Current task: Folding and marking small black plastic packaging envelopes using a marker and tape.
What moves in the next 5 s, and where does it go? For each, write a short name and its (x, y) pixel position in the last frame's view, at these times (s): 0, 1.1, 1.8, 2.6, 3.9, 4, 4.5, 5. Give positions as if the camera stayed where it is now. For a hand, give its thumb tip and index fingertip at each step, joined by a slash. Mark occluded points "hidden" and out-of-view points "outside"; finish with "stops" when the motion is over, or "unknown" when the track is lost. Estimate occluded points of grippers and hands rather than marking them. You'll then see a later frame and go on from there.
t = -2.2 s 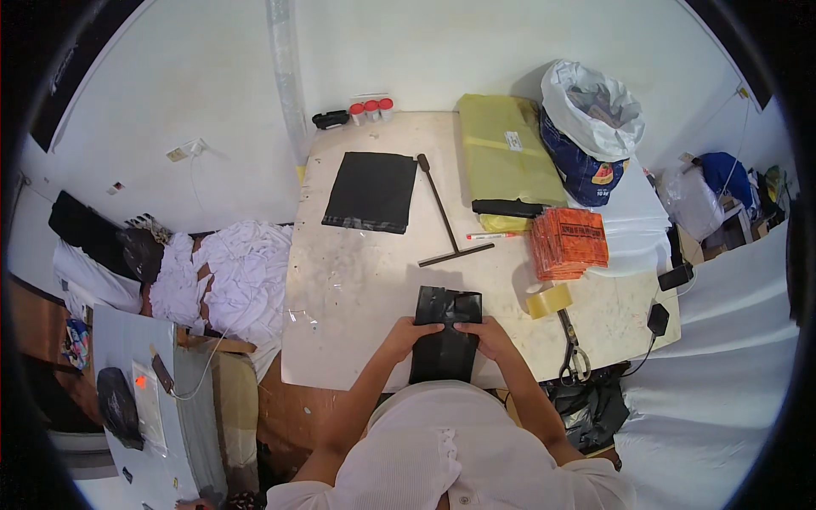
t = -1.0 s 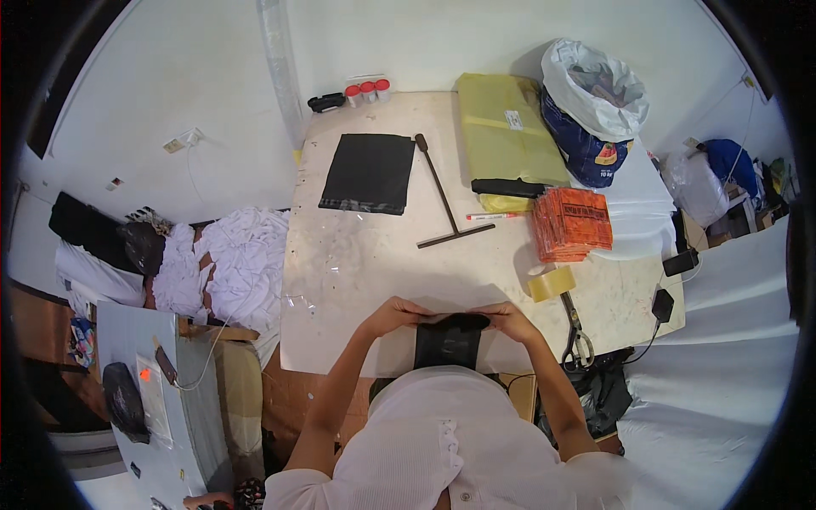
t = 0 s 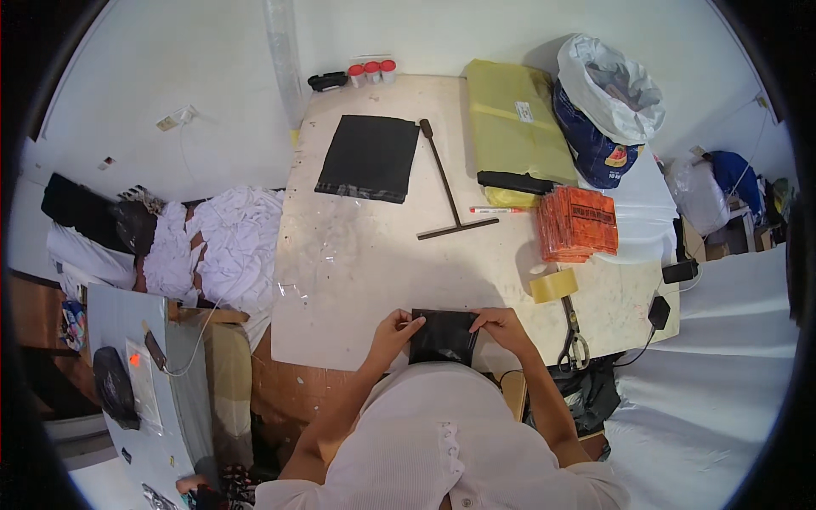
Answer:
small black plastic envelope: (444, 337) (446, 335) (432, 290) (430, 286) (434, 273) stops
metal T-handle wrench: (447, 191) (447, 191) (447, 191) (447, 191) (439, 212) stops
roll of clear yellowish tape: (553, 286) (553, 286) (553, 286) (553, 286) (553, 286) (553, 286) (555, 284) (512, 323)
left hand: (419, 317)/(409, 321) (415, 332)/(410, 335) (400, 281)/(398, 271) (450, 303)/(449, 281) (449, 293)/(449, 274) (446, 298)/(446, 277) (530, 276)/(533, 264) (515, 306)/(500, 318)
right hand: (483, 325)/(473, 327) (474, 333)/(477, 334) (463, 281)/(481, 282) (459, 244)/(471, 236) (460, 251)/(462, 251) (497, 272)/(500, 268) (540, 291)/(536, 286) (521, 363)/(519, 346)

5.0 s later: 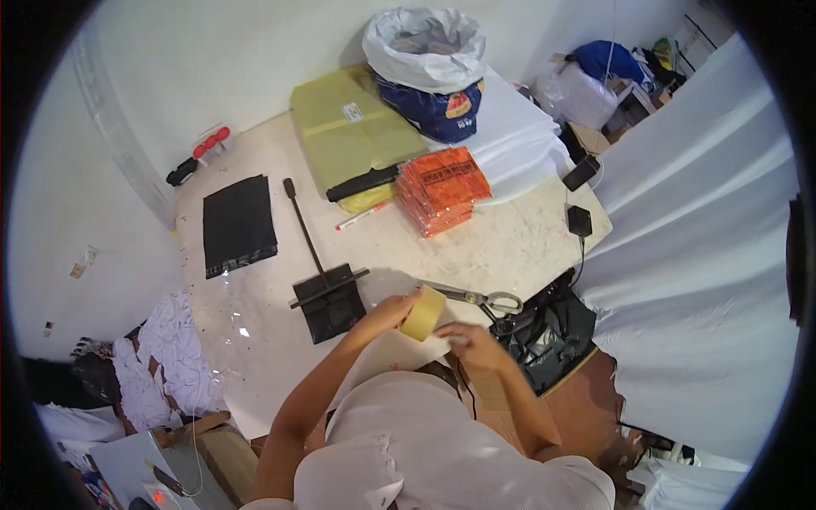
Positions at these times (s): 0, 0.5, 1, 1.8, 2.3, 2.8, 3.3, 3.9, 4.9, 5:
roll of clear yellowish tape: (422, 312) (421, 326) (405, 335) (400, 317) (396, 320) (394, 329) (416, 328) (401, 342) stops
large metal scissors: (474, 298) (470, 306) (457, 318) (461, 302) (473, 280) (414, 288) (443, 308) (424, 331) (469, 314) (463, 313)
strip of clear tape: hidden hidden hidden hidden hidden (397, 301) (416, 280) (384, 274) (415, 278) (416, 279)
left hand: (420, 294)/(416, 311) (408, 320)/(408, 325) (399, 355)/(389, 328) (417, 315)/(415, 291) (412, 323)/(407, 316) (396, 293)/(390, 291) (423, 264)/(426, 250) (368, 236)/(365, 222) (419, 247)/(434, 241) (423, 249)/(437, 242)
right hand: (456, 342)/(446, 328) (499, 331)/(495, 312) (495, 345)/(492, 324) (506, 333)/(506, 307) (468, 327)/(484, 308) (409, 331)/(427, 320) (432, 346)/(453, 332) (426, 357)/(442, 342) (502, 340)/(512, 301) (500, 336)/(510, 299)

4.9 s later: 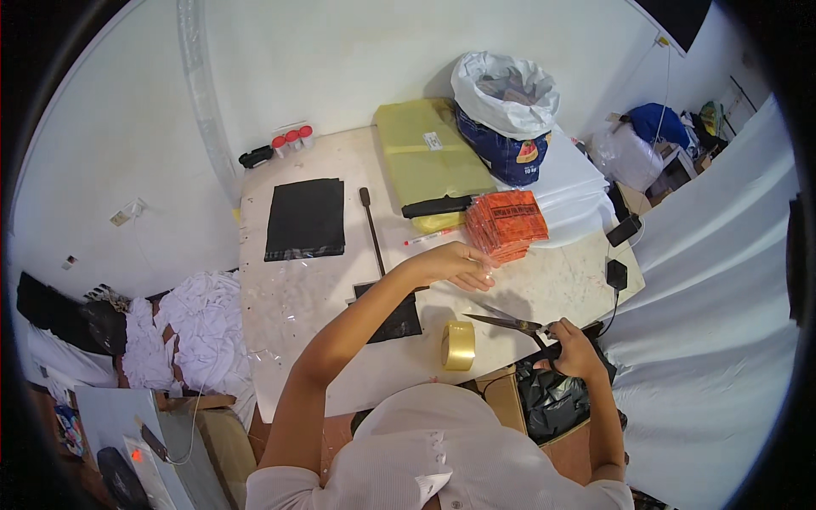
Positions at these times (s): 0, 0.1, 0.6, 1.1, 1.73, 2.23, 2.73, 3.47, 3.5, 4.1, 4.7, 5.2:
roll of clear yellowish tape: (458, 346) (458, 346) (458, 346) (458, 346) (458, 346) (527, 299) stops
large metal scissors: (527, 328) (521, 326) (513, 327) (517, 327) (511, 294) stops
strip of clear tape: (474, 297) (474, 298) (476, 296) (480, 257) (409, 261) (399, 301) (404, 311) (432, 328) (431, 328) (411, 318) (426, 306) (424, 311)
left hand: (484, 269)/(495, 267) (487, 271)/(498, 269) (494, 270)/(502, 269) (485, 229)/(496, 243) (396, 235)/(431, 255) (384, 277)/(410, 284) (392, 292)/(416, 295) (424, 376)/(440, 325) (421, 374)/(437, 325) (386, 351)/(396, 339) (415, 315)/(406, 297) (418, 317)/(406, 295)
right hand: (537, 368)/(551, 333) (536, 364)/(550, 332) (534, 363)/(544, 330) (531, 354)/(544, 336) (492, 333)/(488, 331) (516, 330)/(515, 321) (522, 330)/(520, 314) (436, 328)/(433, 303) (436, 326)/(433, 303) (431, 303)/(429, 299) (442, 302)/(442, 294) (439, 311)/(439, 302)

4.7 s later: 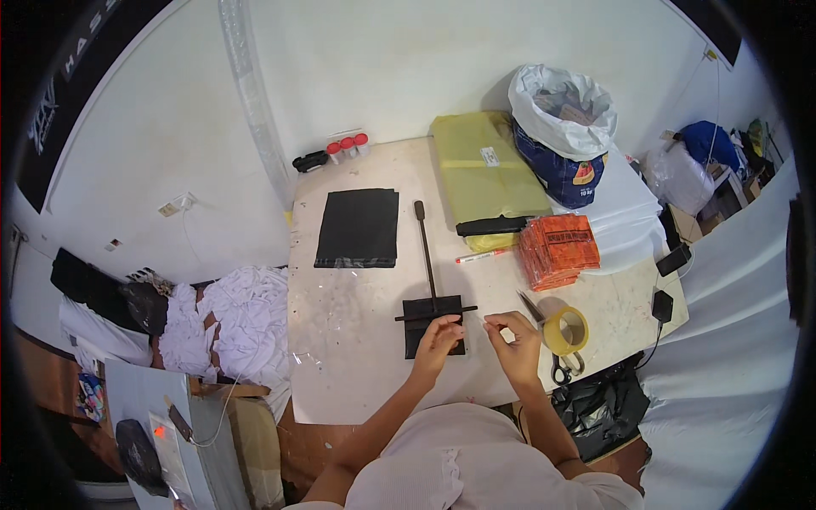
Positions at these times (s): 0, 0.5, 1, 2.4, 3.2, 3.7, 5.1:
strip of clear tape: (473, 328) (470, 333) (468, 346) (556, 317) (515, 341) (504, 349) (443, 324)
left hand: (461, 335)/(454, 315) (463, 338)/(454, 314) (452, 358)/(449, 329) (389, 333)/(384, 308) (500, 347)/(489, 290) (464, 367)/(466, 311) (414, 324)/(409, 320)
right hand: (489, 326)/(490, 318) (486, 335)/(486, 326) (490, 333)/(488, 324) (580, 317)/(582, 307) (536, 333)/(541, 324) (532, 339)/(531, 328) (475, 319)/(476, 311)

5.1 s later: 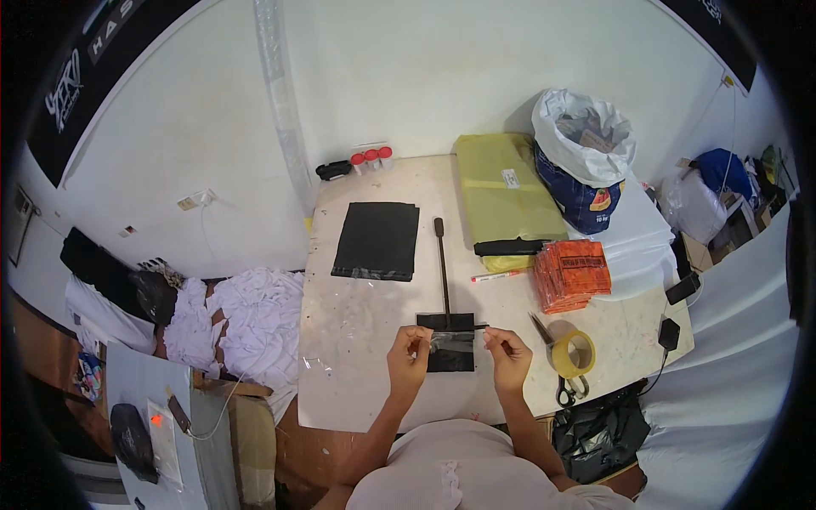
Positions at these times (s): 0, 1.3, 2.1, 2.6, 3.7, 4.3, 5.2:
small black plastic envelope: (446, 343) (446, 343) (446, 344) (444, 343) (436, 340) (422, 353) (469, 357)
metal T-handle wrench: (445, 287) (445, 287) (445, 287) (445, 287) (443, 283) (430, 260) (430, 260)
white marker with red end: (496, 277) (496, 277) (496, 277) (496, 277) (496, 277) (504, 274) (543, 378)
red marker cap: (515, 273) (515, 273) (515, 273) (515, 273) (515, 273) (517, 311) (517, 395)
left hand: (427, 338)/(422, 334) (432, 346)/(433, 334) (428, 333)/(421, 325) (428, 335)/(421, 328) (423, 353)/(408, 340) (419, 371)/(415, 362) (520, 407)/(509, 397)
right hand: (486, 337)/(487, 330) (481, 335)/(482, 328) (471, 336)/(477, 326) (466, 339)/(463, 333) (439, 323)/(452, 305) (478, 283)/(478, 275) (537, 376)/(529, 391)

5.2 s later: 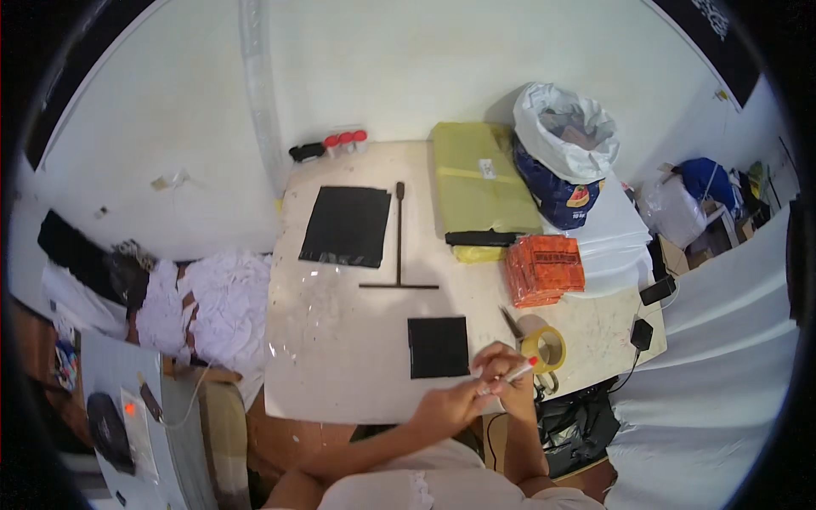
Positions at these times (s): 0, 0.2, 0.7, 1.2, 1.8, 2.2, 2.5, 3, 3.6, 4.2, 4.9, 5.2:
white marker with red end: (511, 375) (569, 395) (582, 434) (488, 306) (469, 321) (472, 314) (469, 318) (470, 319) (472, 317) (470, 326) (479, 315) (479, 316)
red marker cap: (485, 390) (542, 420) (541, 436) (430, 292) (431, 309) stops
left hand: (488, 402)/(476, 391) (534, 428)/(523, 436) (548, 436)/(519, 454) (442, 300)/(429, 303) (442, 316)/(430, 311) (441, 311)/(435, 306) (441, 309)/(431, 305) (442, 316)/(432, 309) stops
right hand: (505, 373)/(497, 387) (563, 396)/(537, 403) (636, 406)/(576, 430) (518, 313)/(505, 308) (450, 330)/(460, 325) (451, 326)/(463, 325) (447, 327)/(457, 327) (447, 327)/(455, 328) (447, 326)/(458, 330) (448, 328)/(461, 332) (458, 319)/(469, 324) (460, 318)/(469, 323)

